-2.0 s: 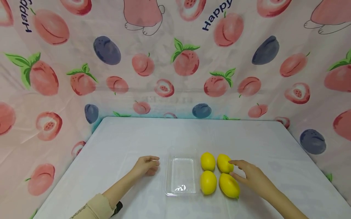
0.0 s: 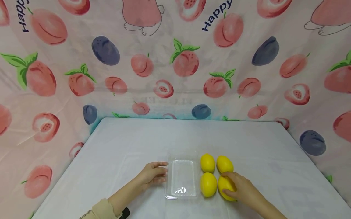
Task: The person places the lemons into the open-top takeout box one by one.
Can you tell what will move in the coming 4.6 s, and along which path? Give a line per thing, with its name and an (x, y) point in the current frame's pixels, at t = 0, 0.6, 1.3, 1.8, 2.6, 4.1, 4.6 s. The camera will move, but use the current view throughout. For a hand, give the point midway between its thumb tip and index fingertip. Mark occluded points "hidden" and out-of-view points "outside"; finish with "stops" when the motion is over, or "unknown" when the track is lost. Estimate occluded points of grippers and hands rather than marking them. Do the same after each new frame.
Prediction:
yellow lemon: (228, 189) (227, 183) (224, 172) (214, 166) (198, 160) (179, 163) (179, 163)
right hand: (221, 184) (222, 179) (219, 166) (211, 160) (195, 154) (178, 157) (178, 158)

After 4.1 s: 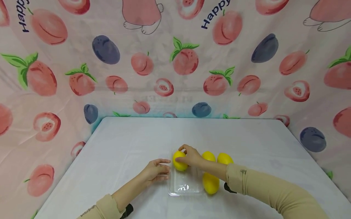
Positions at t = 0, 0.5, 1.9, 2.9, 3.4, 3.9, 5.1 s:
right hand: (178, 155) (178, 156) (185, 155) (206, 166) (210, 172) (210, 176) (207, 177)

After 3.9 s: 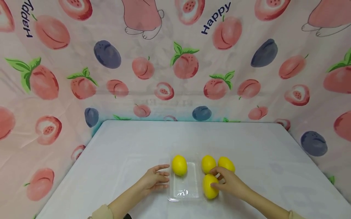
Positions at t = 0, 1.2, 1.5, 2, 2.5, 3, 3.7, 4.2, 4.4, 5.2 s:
yellow lemon: (211, 186) (211, 188) (212, 188) (213, 187) (214, 185) (215, 181) (210, 172) (201, 165) (196, 163) (193, 162)
right hand: (210, 180) (207, 181) (208, 181) (210, 181) (212, 179) (212, 175) (208, 166) (198, 159) (194, 157) (190, 158)

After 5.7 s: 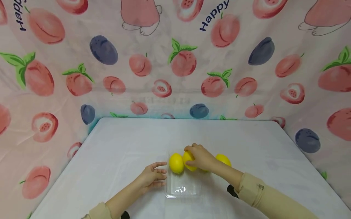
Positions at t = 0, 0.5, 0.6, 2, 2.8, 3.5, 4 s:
right hand: (186, 157) (186, 161) (186, 162) (188, 160) (200, 155) (213, 154) (220, 152)

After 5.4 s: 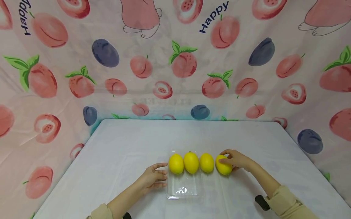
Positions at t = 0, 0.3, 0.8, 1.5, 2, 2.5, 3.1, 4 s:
yellow lemon: (224, 165) (224, 164) (223, 162) (216, 162) (211, 160) (201, 162) (189, 172) (178, 184)
right hand: (220, 158) (221, 157) (220, 156) (212, 155) (208, 153) (198, 154) (185, 164) (176, 178)

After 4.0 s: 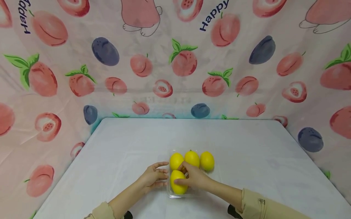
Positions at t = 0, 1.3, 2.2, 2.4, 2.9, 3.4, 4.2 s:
right hand: (177, 176) (179, 174) (205, 151) (209, 147) (212, 150) (209, 153) (205, 155)

